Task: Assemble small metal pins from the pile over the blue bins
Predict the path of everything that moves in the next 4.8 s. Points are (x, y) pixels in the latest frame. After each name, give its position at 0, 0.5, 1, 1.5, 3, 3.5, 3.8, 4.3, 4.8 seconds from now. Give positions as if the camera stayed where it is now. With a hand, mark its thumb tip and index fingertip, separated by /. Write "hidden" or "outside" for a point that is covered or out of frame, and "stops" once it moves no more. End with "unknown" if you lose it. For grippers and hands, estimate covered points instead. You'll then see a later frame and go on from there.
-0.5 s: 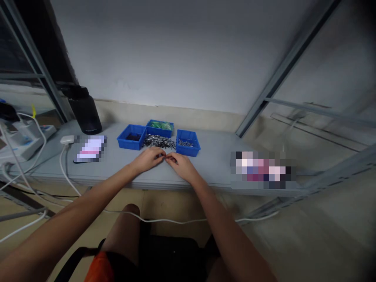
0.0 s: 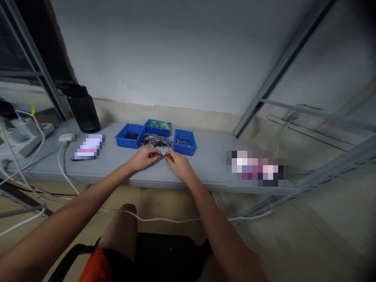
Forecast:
left hand: (160, 156)/(162, 156) (160, 155)/(163, 154) (161, 155)/(164, 154) (159, 157)/(160, 156) (162, 160)/(162, 160) (160, 156)/(161, 156) (160, 156)/(161, 156) (138, 134)/(137, 133) (150, 147)/(151, 149)

